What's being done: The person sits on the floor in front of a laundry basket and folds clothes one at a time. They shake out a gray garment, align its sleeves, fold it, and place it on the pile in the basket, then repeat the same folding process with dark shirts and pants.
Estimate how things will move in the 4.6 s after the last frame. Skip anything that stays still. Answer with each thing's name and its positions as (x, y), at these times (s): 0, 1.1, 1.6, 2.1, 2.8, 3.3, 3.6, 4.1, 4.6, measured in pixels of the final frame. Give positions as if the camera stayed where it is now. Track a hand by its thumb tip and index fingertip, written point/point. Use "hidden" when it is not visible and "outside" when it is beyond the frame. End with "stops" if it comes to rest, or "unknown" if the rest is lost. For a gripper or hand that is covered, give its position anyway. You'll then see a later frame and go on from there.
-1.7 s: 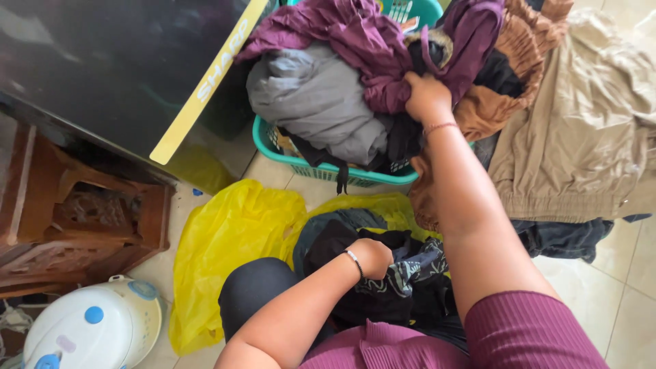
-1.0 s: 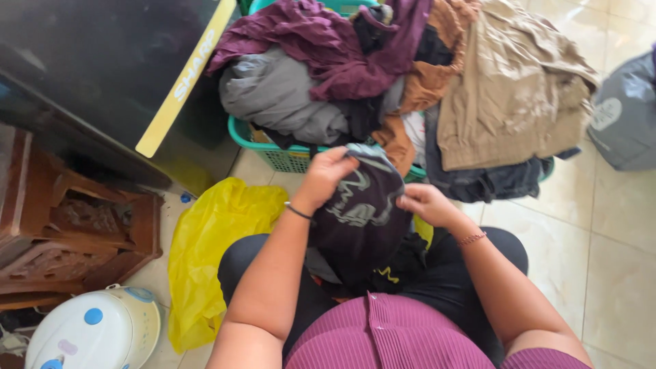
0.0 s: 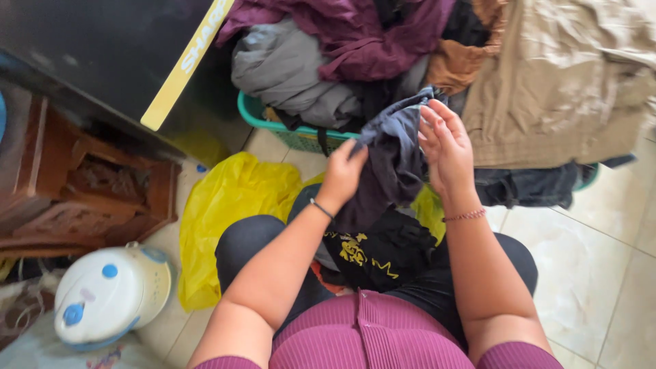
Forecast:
dark navy T-shirt with pale print: (387, 159) (336, 165) (361, 163) (355, 149) (335, 143) (394, 159) (351, 160) (353, 163) (348, 157)
left hand: (370, 147)/(370, 138) (290, 112)/(319, 109) (401, 147)/(385, 100) (354, 124)/(358, 119) (320, 122)/(324, 120) (346, 173)/(342, 155) (334, 143)/(337, 136) (342, 163)/(335, 143) (332, 144)/(330, 141)
right hand: (436, 118)/(433, 100) (397, 203)/(381, 174) (381, 126)/(386, 131) (365, 128)/(368, 129) (343, 143)/(344, 141) (414, 132)/(428, 134) (365, 174)/(372, 145) (379, 149)/(366, 140) (366, 164)/(363, 146)

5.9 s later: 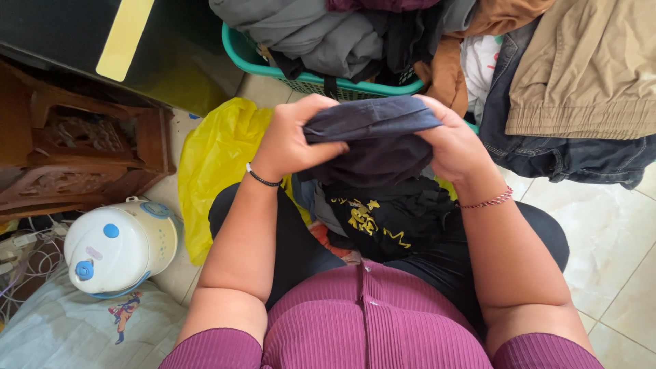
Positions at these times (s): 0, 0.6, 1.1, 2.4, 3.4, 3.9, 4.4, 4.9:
dark navy T-shirt with pale print: (371, 138) (366, 169) (347, 145) (335, 122) (381, 149) (371, 148) (365, 151) (361, 152)
left hand: (338, 144)/(335, 119) (308, 181)/(326, 146) (326, 103)/(340, 86) (285, 95)/(283, 71) (326, 111)/(326, 117) (342, 111)/(341, 113) (344, 114)/(340, 119) (341, 109)/(328, 98)
right hand: (404, 124)/(392, 108) (451, 145)/(453, 120) (370, 150)/(366, 138) (387, 118)/(382, 112) (444, 103)/(457, 102) (372, 149)/(373, 143) (363, 163)/(364, 150) (399, 129)/(395, 124)

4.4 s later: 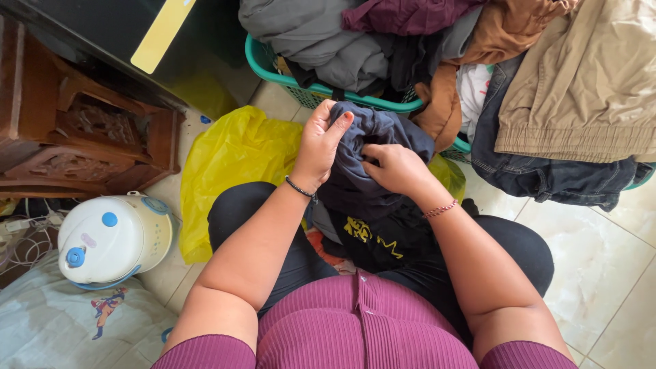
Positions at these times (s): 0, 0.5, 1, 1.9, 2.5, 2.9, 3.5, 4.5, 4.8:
dark navy T-shirt with pale print: (367, 152) (363, 149) (364, 163) (358, 154) (361, 154) (371, 154) (402, 138) (413, 131) (394, 134)
left hand: (350, 114)/(347, 119) (348, 108)/(338, 99) (372, 131)/(361, 134) (326, 104)/(330, 109) (326, 105)/(330, 109) (320, 101)/(323, 106) (381, 132)/(372, 89) (350, 103)/(363, 101) (340, 100)/(352, 95)
right hand: (364, 165)/(365, 153) (399, 131)/(396, 126) (371, 143)/(376, 139) (358, 167)/(364, 164) (373, 140)/(389, 143) (418, 114)/(429, 102) (453, 93)/(448, 97) (580, 87)/(599, 73) (396, 171)/(406, 166)

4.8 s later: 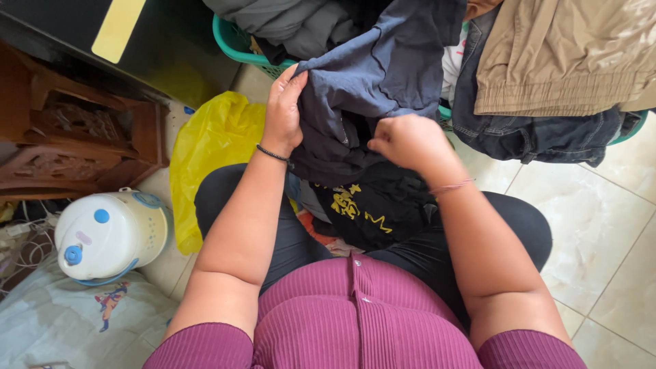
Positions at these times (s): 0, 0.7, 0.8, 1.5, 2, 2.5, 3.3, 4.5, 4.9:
dark navy T-shirt with pale print: (364, 103) (358, 93) (358, 94) (371, 103) (375, 102) (348, 102) (375, 113) (364, 127) (344, 108)
left hand: (304, 70)/(315, 65) (290, 69)/(301, 60) (289, 67)/(301, 60) (383, 135)/(384, 99) (347, 97)/(344, 87) (315, 76)/(314, 75) (314, 90)/(327, 78) (336, 104)/(344, 80) (321, 84)/(327, 65)
right hand: (371, 142)/(382, 135) (390, 126)/(388, 119) (409, 116)/(407, 107) (430, 97)/(435, 81) (429, 57)/(437, 49) (366, 104)/(370, 104) (465, 46)/(462, 52) (374, 87)/(392, 84) (339, 132)/(339, 121)

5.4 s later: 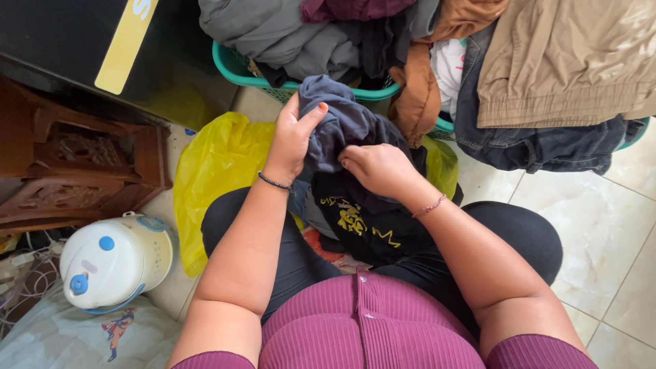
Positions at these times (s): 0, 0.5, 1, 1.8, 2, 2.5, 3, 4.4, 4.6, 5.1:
dark navy T-shirt with pale print: (346, 131) (346, 134) (335, 133) (349, 126) (343, 132) (344, 136) (348, 139) (393, 159) (392, 173) (343, 125)
left hand: (326, 107)/(328, 88) (333, 116)/(336, 94) (306, 98)/(310, 80) (340, 131)/(334, 93) (322, 118)/(326, 94) (322, 112)/(328, 92) (316, 103)/(323, 88) (362, 164)/(340, 108) (379, 150)/(375, 125) (302, 82)/(300, 75)
right hand: (345, 160)/(343, 151) (343, 157)/(353, 136) (352, 158)/(343, 153) (350, 168)/(360, 137) (351, 168)/(357, 146) (363, 146)/(367, 152) (377, 137)/(373, 114) (411, 130)/(425, 92) (389, 148)/(397, 116) (380, 167)/(382, 135)

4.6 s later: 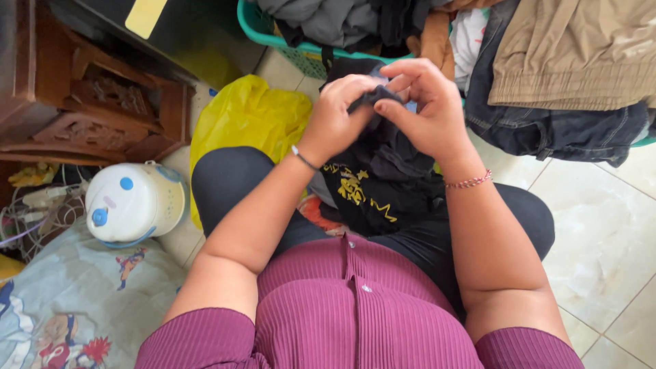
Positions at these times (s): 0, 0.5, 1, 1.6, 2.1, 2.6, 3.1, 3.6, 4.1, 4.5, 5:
dark navy T-shirt with pale print: (384, 128) (341, 74) (325, 85) (405, 119) (367, 110) (374, 88) (298, 53) (333, 87) (346, 146) (430, 162) (336, 83)
left hand: (376, 106)/(373, 78) (293, 8)/(291, 2) unknown
right hand: (383, 101)/(393, 67) (379, 130)/(385, 98) (425, 75)/(409, 81) (454, 49)/(422, 62) (399, 104)/(409, 79) (416, 91)/(424, 80) (574, 45)/(572, 35) outside (381, 133)/(367, 126) (490, 122)/(474, 101) (359, 138)/(379, 59)

